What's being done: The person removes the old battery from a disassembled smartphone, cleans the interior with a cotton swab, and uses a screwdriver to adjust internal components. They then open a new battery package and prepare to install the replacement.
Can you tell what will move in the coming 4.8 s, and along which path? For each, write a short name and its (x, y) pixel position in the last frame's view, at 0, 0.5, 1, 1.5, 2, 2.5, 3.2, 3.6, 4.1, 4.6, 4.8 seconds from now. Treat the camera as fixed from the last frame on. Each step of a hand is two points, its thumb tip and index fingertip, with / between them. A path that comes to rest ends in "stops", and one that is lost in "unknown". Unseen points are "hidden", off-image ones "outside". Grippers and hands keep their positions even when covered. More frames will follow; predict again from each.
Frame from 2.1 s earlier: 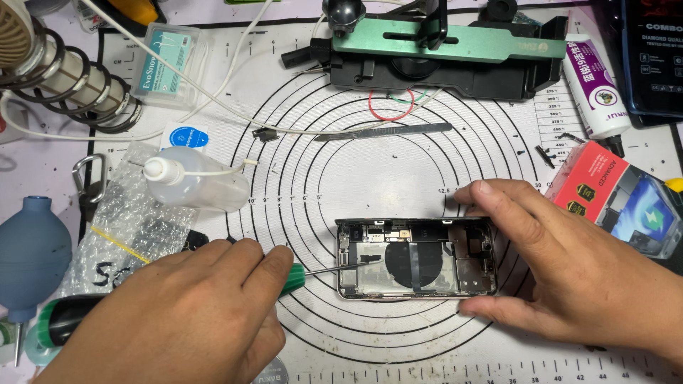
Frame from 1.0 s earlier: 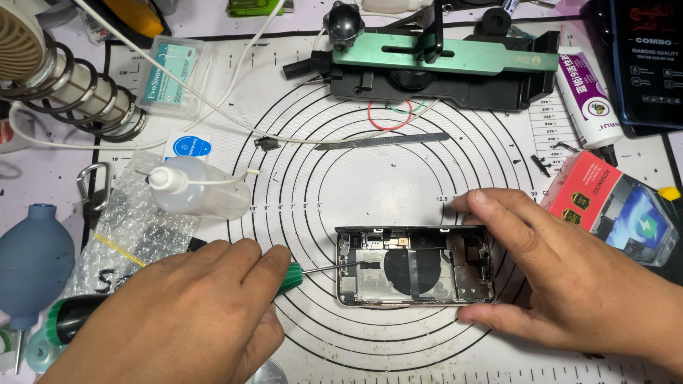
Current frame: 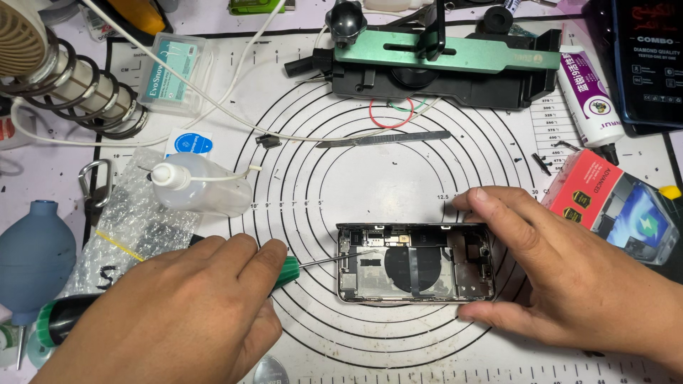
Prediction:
green and black electric screwdriver: (173, 297) (177, 298) (183, 296) (170, 300) (165, 300) (166, 302) (182, 298) (178, 298) (214, 331) (245, 324) (264, 317)
left hand: (264, 314)/(262, 259) (266, 311)/(266, 262) (265, 314)/(270, 262) (262, 316)/(261, 264) (262, 316)/(258, 259) (263, 316)/(259, 261) (271, 315)/(272, 262) (269, 314)/(268, 261) (241, 359)/(272, 284) (271, 353)/(301, 292) (284, 348)/(310, 292)
right hand: (468, 322)/(475, 192) (467, 322)/(476, 192) (468, 322)/(475, 192) (467, 322)/(474, 192) (467, 322)/(474, 192) (469, 323)/(476, 192) (468, 322)/(474, 190) (468, 322)/(478, 193) (481, 262)/(458, 211) (482, 306)/(444, 236) (472, 323)/(448, 237)

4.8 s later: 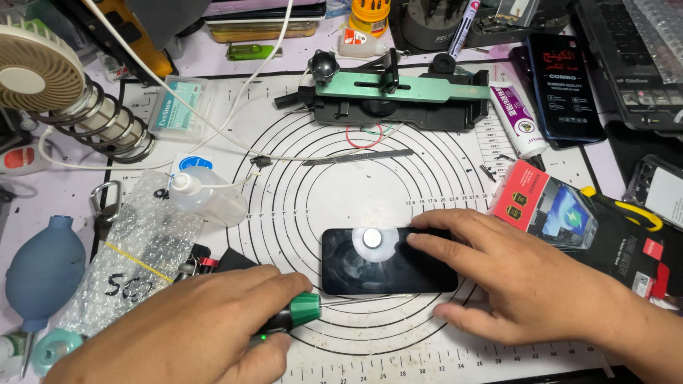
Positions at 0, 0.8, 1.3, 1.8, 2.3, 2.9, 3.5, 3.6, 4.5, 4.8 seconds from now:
green and black electric screwdriver: (256, 324) (414, 212) (509, 145) outside (648, 154) (680, 192) stops
red and black battery box: (576, 224) (576, 224) (576, 224) (541, 217) (503, 188) (518, 210) (367, 193) (378, 206) (460, 180) (513, 220)
left hand: (275, 348)/(298, 300) (359, 323)/(364, 280) (545, 105)/(508, 80) outside (672, 170)/outside (323, 136)/(305, 99) (310, 192)/(316, 141) (330, 201)/(325, 146) (429, 289)/(359, 177) (413, 345)/(404, 307)
right hand: (441, 314)/(415, 239) outside (538, 303)/(538, 284) (515, 268)/(558, 198) (516, 262)/(539, 194) (539, 252)/(505, 144) (459, 185)/(440, 129) (465, 198)/(444, 146) (509, 231)/(481, 167) (540, 164)/(497, 143)

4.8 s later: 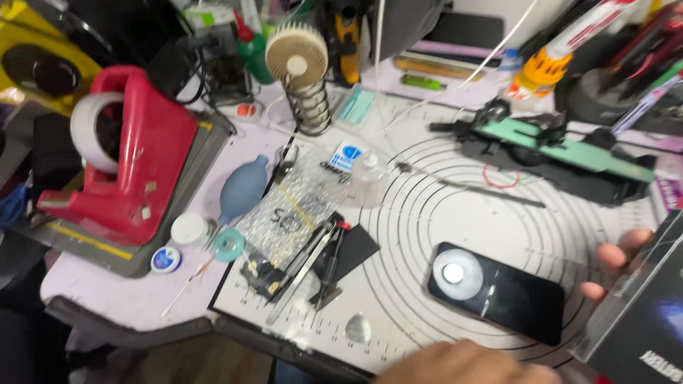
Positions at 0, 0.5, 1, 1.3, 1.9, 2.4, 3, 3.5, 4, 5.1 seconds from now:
red and black battery box: (646, 320) (621, 320) (660, 312) (667, 332) outside outside (672, 336) (682, 357) outside outside
metal razor blade: (326, 297) (329, 296) (365, 295) outside hidden hidden hidden hidden hidden hidden
left hand: (517, 375)/(519, 338) (326, 325)/(311, 304) (367, 303)/(359, 290) (581, 281)/(592, 254) outside outside (650, 320)/outside outside (592, 311)/(650, 290) outside
right hand: outside/(656, 233) (653, 280)/(560, 265) outside/(600, 264) outside/(572, 297) outside/(596, 301) outside/(585, 302) outside/(592, 295) outside/(586, 310) outside/(613, 300) outside/(625, 310)

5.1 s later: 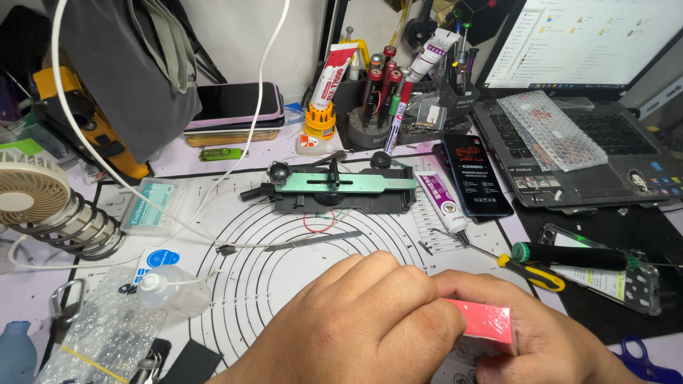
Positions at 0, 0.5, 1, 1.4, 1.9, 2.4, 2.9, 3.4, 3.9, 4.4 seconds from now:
red and black battery box: (475, 325) (467, 326) (459, 320) (493, 327) (502, 340) (502, 339) (501, 339) (500, 341) (503, 339) (499, 329)
metal razor blade: hidden hidden hidden (403, 286) (439, 308) (443, 304) (442, 305) (436, 307) (427, 313) (416, 302)
left hand: (435, 357)/(438, 329) (409, 360)/(405, 333) (383, 345)/(364, 329) (392, 305)/(394, 288) (428, 322)/(442, 322) (431, 321)/(445, 319) (432, 321)/(446, 319) (421, 327)/(434, 328) (416, 332)/(440, 301) (414, 322)/(421, 293)
right hand: (496, 376)/(430, 298) (499, 378)/(425, 303) (499, 370)/(421, 317) (502, 369)/(441, 300) (494, 360)/(456, 295) (494, 360)/(460, 292) (487, 359)/(459, 292) (474, 357)/(452, 295) (474, 354)/(438, 290) (469, 354)/(437, 296)

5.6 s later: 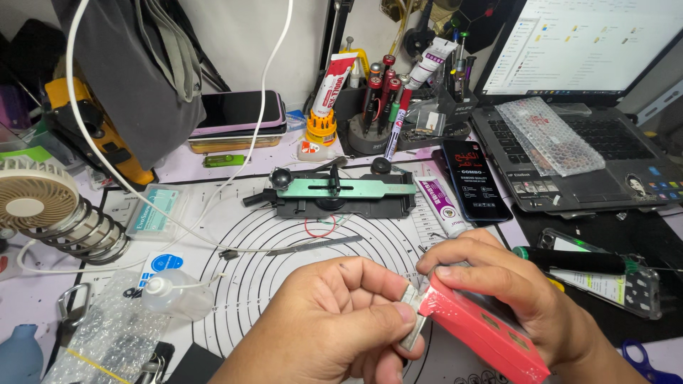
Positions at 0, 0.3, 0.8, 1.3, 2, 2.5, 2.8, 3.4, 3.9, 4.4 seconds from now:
red and black battery box: (482, 331) (497, 280) (504, 270) (463, 282) (459, 288) (462, 286) (471, 278) (488, 286) (520, 312) (518, 316)
metal razor blade: (413, 315) (377, 270) (466, 357) (465, 337) (470, 349) (457, 346) (440, 320) (447, 339) (469, 369) (471, 371)
left hand: (405, 311)/(404, 297) (373, 276)/(370, 268) (442, 338)/(432, 346) (437, 339)/(442, 320) (432, 343)/(448, 327) (417, 329)/(431, 319) (419, 315)/(421, 304) (429, 322)/(420, 318) (436, 382)/(445, 364) (458, 374)/(446, 368)
right hand: (475, 351)/(445, 276) (478, 332)/(474, 209) (455, 337)/(491, 220) (452, 358)/(448, 233) (447, 362)/(449, 239) (442, 360)/(470, 236) (438, 343)/(480, 234) (446, 337)/(510, 240) (454, 335)/(539, 250) (465, 316)/(523, 245)

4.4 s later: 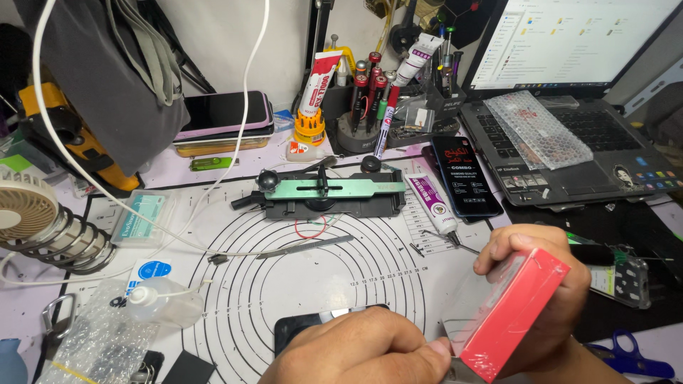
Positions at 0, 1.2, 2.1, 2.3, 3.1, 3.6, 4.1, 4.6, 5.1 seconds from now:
red and black battery box: (507, 311) (482, 311) (477, 287) (480, 286) (374, 274) (331, 303) (322, 340) (315, 320) (314, 332)
left hand: (447, 373)/(434, 367) (416, 378)/(446, 346) (446, 359)/(433, 330) (440, 351)/(445, 341) (333, 336)/(307, 224) (325, 361)/(315, 240) outside/(334, 276) (315, 369)/(310, 251) outside/(337, 280)
right hand: (455, 313)/(511, 241) (443, 342)/(488, 245) (437, 303)/(496, 234) (426, 306)/(498, 234) (373, 343)/(409, 242) (390, 335)/(385, 304) outside/(397, 364) (419, 359)/(402, 339) (398, 335)/(379, 311)

